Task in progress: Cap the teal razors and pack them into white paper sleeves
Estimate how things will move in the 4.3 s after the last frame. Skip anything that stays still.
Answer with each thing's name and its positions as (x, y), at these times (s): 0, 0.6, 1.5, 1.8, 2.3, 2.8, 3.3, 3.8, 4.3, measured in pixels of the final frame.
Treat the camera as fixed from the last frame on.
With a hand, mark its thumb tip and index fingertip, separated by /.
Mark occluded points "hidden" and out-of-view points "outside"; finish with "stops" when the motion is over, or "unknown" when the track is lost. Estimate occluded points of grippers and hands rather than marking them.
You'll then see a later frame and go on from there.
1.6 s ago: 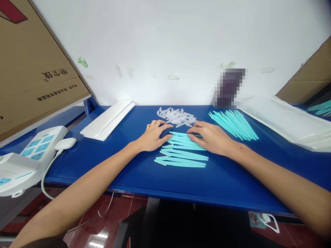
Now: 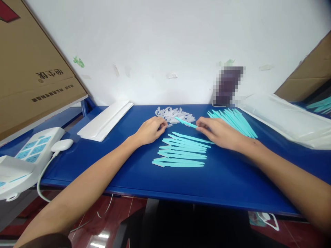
teal razor: (188, 124) (186, 128) (184, 130) (185, 131) (185, 131) hidden hidden hidden hidden
teal razor: (192, 138) (192, 138) (192, 138) (187, 137) (185, 135) (185, 131) stops
clear razor cap: (168, 125) (170, 127) (173, 129) (173, 130) hidden hidden hidden hidden hidden
clear razor cap: hidden hidden hidden hidden (165, 124) (166, 131) (168, 129) (170, 130) (173, 130)
left hand: (165, 127)/(166, 128) (168, 128)/(169, 127) (171, 128)/(173, 128) (169, 126)/(173, 121) (161, 124)/(161, 126) (164, 131)/(163, 133) (164, 130)/(166, 131) (168, 132)/(169, 133) (171, 127)/(174, 126)
right hand: (197, 129)/(200, 132) (197, 129)/(194, 130) (192, 130)/(193, 126) (194, 137)/(195, 137) (199, 140)/(201, 142) (198, 131)/(198, 133) (196, 130)/(197, 133) (195, 131)/(194, 134) (192, 131)/(192, 134)

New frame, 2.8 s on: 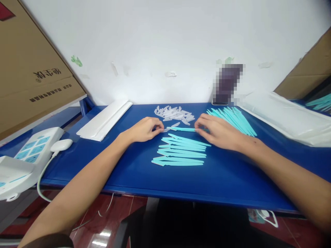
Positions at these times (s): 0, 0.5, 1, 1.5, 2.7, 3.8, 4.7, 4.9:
teal razor: hidden hidden hidden hidden (186, 128) (181, 135) stops
clear razor cap: (165, 130) (167, 128) (170, 129) (172, 129) (170, 128) hidden hidden hidden
clear razor cap: hidden hidden hidden hidden (163, 125) (170, 134) stops
left hand: (163, 130)/(162, 132) (163, 129)/(166, 130) (167, 130)/(168, 132) (170, 126)/(173, 125) (160, 126)/(160, 128) (171, 135)/(169, 138) (163, 125)/(167, 123) (161, 125)/(162, 126)
right hand: (197, 130)/(198, 132) (195, 129)/(196, 131) (194, 130)/(193, 133) (192, 130)/(191, 133) (198, 136)/(199, 138) (190, 136)/(190, 139) (192, 143)/(195, 145) (195, 145)/(199, 147)

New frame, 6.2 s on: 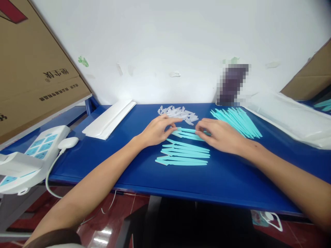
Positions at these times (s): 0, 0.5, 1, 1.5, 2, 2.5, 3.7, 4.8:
teal razor: (187, 145) (186, 144) (188, 143) (189, 124) (189, 122) (189, 122) hidden hidden
teal razor: hidden hidden hidden (185, 147) (185, 147) (185, 147) (184, 148) (189, 117)
left hand: (176, 129)/(183, 122) (168, 124)/(173, 119) (167, 124)/(171, 119) (166, 122)/(168, 123) (170, 122)/(174, 122) (170, 122)/(173, 122) (171, 124)/(176, 122) (165, 123)/(167, 123)
right hand: (196, 131)/(199, 135) (193, 146)/(197, 147) (197, 145)/(201, 148) (199, 129)/(201, 131) (204, 124)/(204, 126) (205, 122)/(204, 124) (192, 146)/(193, 144) (201, 124)/(202, 126)

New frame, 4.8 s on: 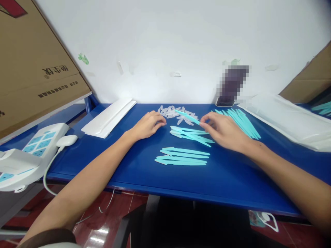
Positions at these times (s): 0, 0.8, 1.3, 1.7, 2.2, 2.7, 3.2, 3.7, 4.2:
teal razor: (189, 117) (189, 120) (187, 124) (189, 130) (190, 130) (188, 130) hidden hidden hidden
teal razor: (186, 151) (186, 151) (186, 151) (186, 151) (186, 151) (186, 149) (191, 123) (190, 116) (187, 121)
clear razor cap: (165, 123) (171, 117) (175, 123) (174, 128) (177, 129) (174, 128) hidden hidden hidden
clear razor cap: hidden hidden hidden hidden hidden hidden (162, 122) (169, 117) (174, 120)
left hand: (165, 122)/(167, 123) (171, 118)/(167, 117) (178, 125)/(177, 122) (178, 135)/(178, 129) (176, 129)/(179, 125) (173, 122)/(174, 125) (162, 124)/(161, 122) (168, 122)/(169, 118) (174, 122)/(172, 121)
right hand: (202, 124)/(202, 127) (201, 123)/(195, 126) (200, 125)/(196, 130) (195, 132)/(198, 131) (194, 134)/(193, 130) (195, 152)/(197, 153) (201, 129)/(202, 131) (203, 122)/(194, 118) (201, 124)/(192, 122)

